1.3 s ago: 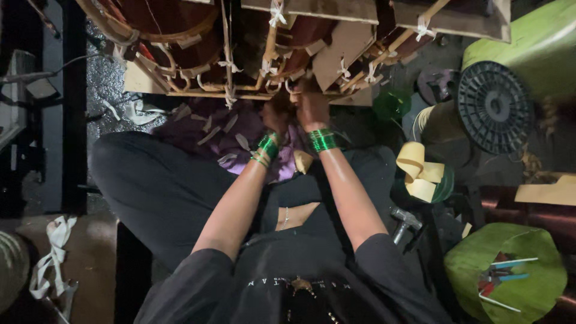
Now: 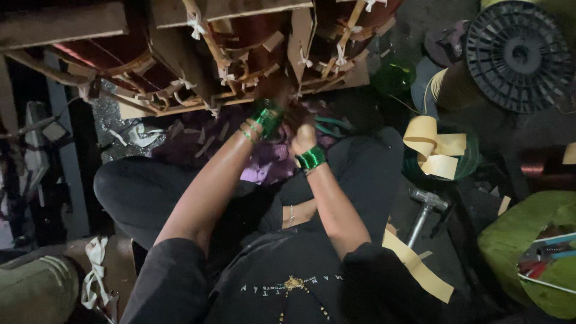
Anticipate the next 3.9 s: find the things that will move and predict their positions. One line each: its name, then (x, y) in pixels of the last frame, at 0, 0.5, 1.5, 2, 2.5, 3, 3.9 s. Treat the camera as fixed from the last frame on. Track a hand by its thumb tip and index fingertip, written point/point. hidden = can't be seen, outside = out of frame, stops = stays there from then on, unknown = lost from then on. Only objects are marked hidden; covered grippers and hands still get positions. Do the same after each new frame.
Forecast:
left hand: (292, 87)/(290, 84) (289, 94)/(291, 86) (298, 83)/(297, 82) (291, 83)/(286, 82) (282, 91)/(283, 77) (282, 78)/(281, 75) (294, 84)/(289, 83)
right hand: (294, 85)/(284, 80) (321, 94)/(326, 89) (358, 84)/(371, 57) (281, 95)/(282, 85) (290, 95)/(290, 90) (294, 102)/(295, 85) (292, 102)/(291, 83)

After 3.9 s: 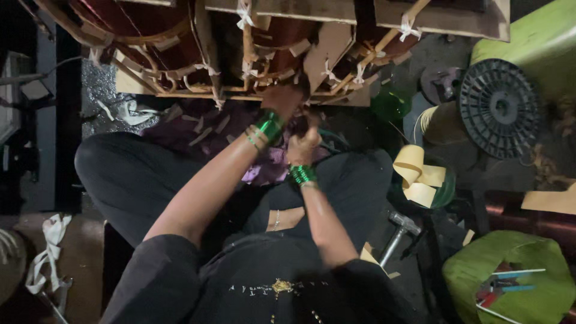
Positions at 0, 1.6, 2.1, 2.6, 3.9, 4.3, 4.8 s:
long tan paper strip: (370, 257) (370, 257) (371, 284) (394, 254) (352, 191) (349, 193) (359, 211)
right hand: (301, 111)/(304, 93) (367, 171)/(376, 158) (384, 286)/(390, 284) (392, 252)/(393, 241) (412, 220)/(415, 215) (405, 220)/(405, 216) (403, 222)/(405, 215)

